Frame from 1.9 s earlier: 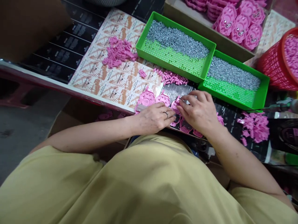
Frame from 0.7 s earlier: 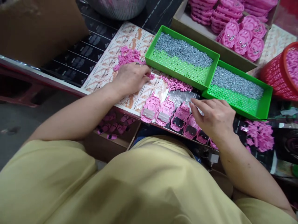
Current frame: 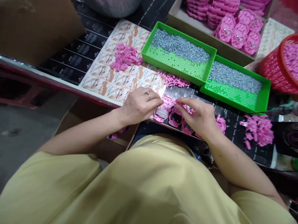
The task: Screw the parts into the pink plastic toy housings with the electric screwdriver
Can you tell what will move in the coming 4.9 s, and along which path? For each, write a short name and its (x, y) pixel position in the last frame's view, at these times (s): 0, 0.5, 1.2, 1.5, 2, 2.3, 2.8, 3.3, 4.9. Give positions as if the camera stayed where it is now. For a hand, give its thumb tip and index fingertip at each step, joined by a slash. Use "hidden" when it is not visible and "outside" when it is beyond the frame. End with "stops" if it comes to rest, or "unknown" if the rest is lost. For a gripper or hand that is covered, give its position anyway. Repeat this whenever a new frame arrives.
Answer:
small pink plastic part: hidden hidden hidden (134, 52) (163, 94) (160, 89) (152, 95) (150, 98) hidden
left hand: (161, 106)/(164, 103) (162, 120)/(166, 113) (139, 64)/(139, 64) (137, 58)/(136, 56) (165, 96)/(167, 82) (165, 90)/(164, 86) (146, 112)/(150, 105) (148, 118)/(151, 112) (146, 116)/(153, 109)
right hand: (178, 106)/(176, 102) (169, 100)/(168, 99) (166, 101)/(167, 101) (177, 102)/(176, 98) (167, 100)/(164, 88) (160, 99)/(162, 92) (156, 95)/(156, 93) (152, 98)/(155, 98) unknown

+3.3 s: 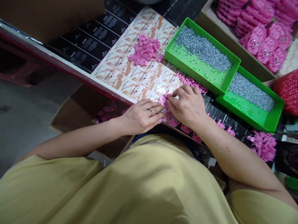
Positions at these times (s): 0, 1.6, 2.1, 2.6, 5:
left hand: (161, 120)/(165, 114) (160, 117)/(168, 111) (168, 115)/(171, 98) (172, 106)/(175, 90) (176, 102)/(179, 90)

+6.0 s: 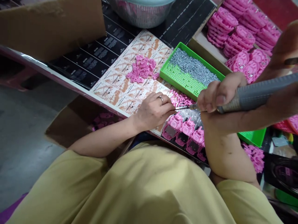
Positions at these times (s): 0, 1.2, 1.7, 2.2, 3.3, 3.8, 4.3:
grey electric screwdriver: (251, 98) (252, 85) (274, 73) (290, 63) hidden (260, 100) (282, 57)
pink toy housing with grey plate: hidden (166, 114) (164, 109) (162, 104) stops
pink toy housing with grey plate: (172, 127) (172, 127) (172, 127) (175, 121) (180, 117) stops
left hand: (178, 112)/(172, 109) (171, 109)/(172, 103) (171, 108)/(171, 105) (176, 136)/(179, 118) (183, 128)/(184, 112) stops

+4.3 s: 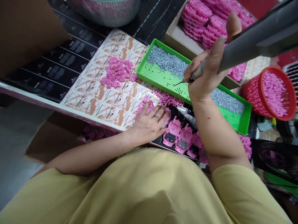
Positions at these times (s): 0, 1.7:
grey electric screwdriver: (244, 49) (258, 71)
right hand: (221, 37)/(235, 8) (245, 57)/(252, 32)

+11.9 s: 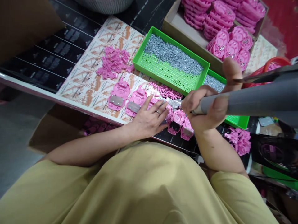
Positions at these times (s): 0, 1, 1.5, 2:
grey electric screwdriver: (249, 101) (261, 37) (268, 75) (276, 119)
left hand: (169, 123)/(169, 110) (168, 124)/(168, 111) (169, 125)/(168, 110) (183, 130)/(185, 118)
right hand: (211, 104)/(229, 68) (223, 36)/(209, 48) unknown

